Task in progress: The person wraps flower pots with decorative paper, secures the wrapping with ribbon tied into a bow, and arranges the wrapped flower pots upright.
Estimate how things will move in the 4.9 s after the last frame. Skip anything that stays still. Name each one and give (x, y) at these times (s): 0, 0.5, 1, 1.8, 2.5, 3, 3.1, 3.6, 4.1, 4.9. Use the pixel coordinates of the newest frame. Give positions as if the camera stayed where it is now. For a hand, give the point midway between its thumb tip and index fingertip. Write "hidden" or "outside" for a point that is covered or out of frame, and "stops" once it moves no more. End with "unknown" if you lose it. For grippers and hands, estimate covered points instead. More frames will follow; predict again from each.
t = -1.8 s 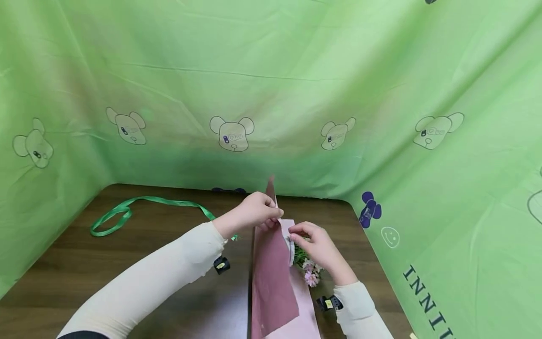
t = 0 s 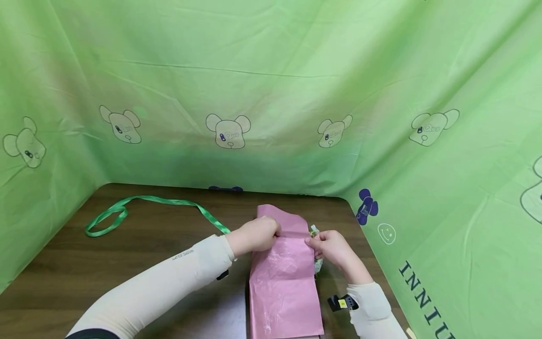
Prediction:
pink wrapping paper: (285, 272) (287, 271) (287, 271) (283, 272) (280, 274) (278, 274) (278, 274) (281, 270) (279, 262) (276, 254)
white pot with flowers: (316, 250) (316, 250) (316, 250) (316, 250) (317, 245) (315, 245) (316, 245) (312, 233) (304, 228) (287, 221)
left hand: (281, 241) (278, 243) (277, 242) (277, 242) (278, 245) (277, 238) (277, 238) (277, 239) (275, 239) (269, 251)
right hand: (314, 247) (318, 249) (318, 248) (308, 235) (290, 248) (289, 249) (289, 249) (291, 250) (291, 252) (287, 256)

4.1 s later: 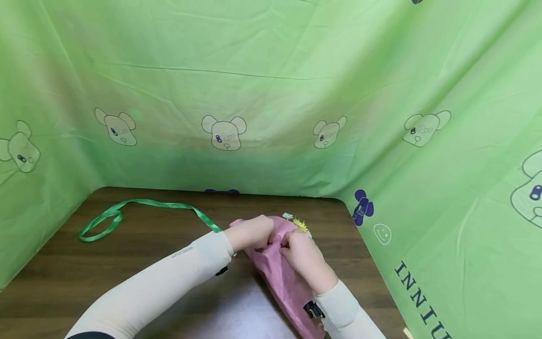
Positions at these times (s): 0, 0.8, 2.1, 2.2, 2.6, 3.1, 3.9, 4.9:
pink wrapping paper: (276, 264) (273, 255) (267, 250) (267, 250) (267, 249) (268, 247) (273, 249) (267, 247)
white pot with flowers: (299, 225) (282, 219) (274, 215) (274, 216) (270, 215) (267, 216) (280, 217) (271, 217)
left hand: (271, 240) (266, 253) (260, 259) (261, 259) (258, 260) (260, 264) (271, 259) (259, 266)

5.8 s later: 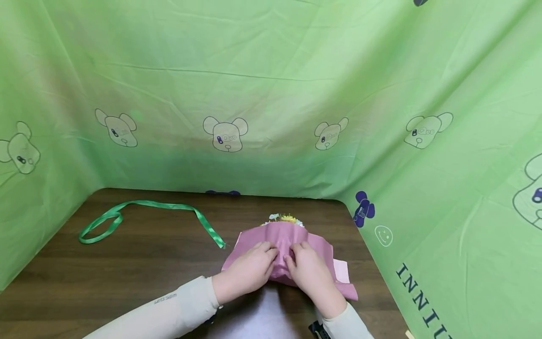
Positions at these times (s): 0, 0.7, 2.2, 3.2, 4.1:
pink wrapping paper: (282, 250) (277, 253) (262, 244) (253, 255) (254, 255)
white pot with flowers: (286, 219) (278, 221) (263, 221) stops
left hand: (282, 258) (275, 262) (264, 260) (211, 263) (216, 274)
right hand: (294, 256) (288, 257) (267, 256) stops

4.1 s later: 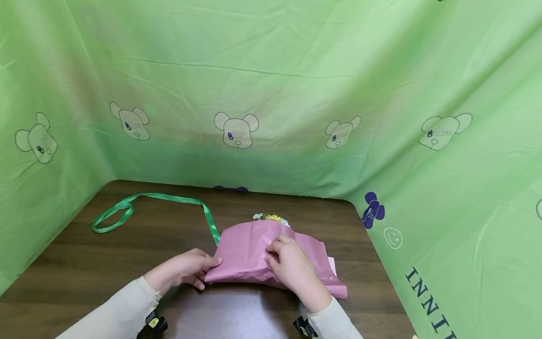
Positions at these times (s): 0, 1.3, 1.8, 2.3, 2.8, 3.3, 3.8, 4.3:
pink wrapping paper: (261, 252) (260, 252) (257, 252) (254, 253) (255, 253) (255, 251) (252, 252) (250, 252)
right hand: (272, 256) (269, 255) (268, 256) (265, 254) (265, 254) (265, 255) (262, 255) (260, 255)

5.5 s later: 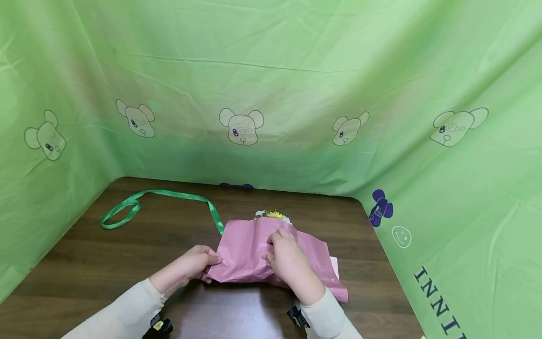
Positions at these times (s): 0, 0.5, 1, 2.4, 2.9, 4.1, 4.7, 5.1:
left hand: (225, 265) (228, 260) (227, 259) (238, 251) (242, 249) (238, 250) (246, 252) (249, 254)

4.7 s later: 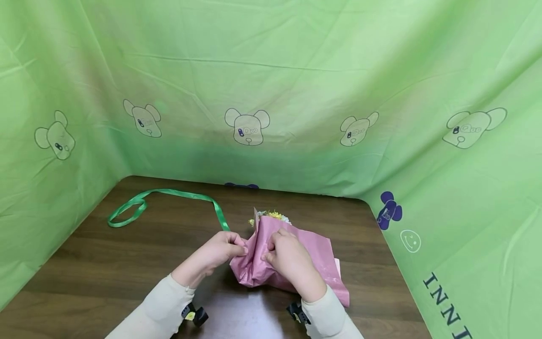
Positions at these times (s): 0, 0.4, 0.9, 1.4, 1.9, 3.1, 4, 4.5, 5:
left hand: (250, 254) (253, 256) (249, 254) (232, 247) (230, 249) (227, 253) (224, 253) (227, 250) (229, 247)

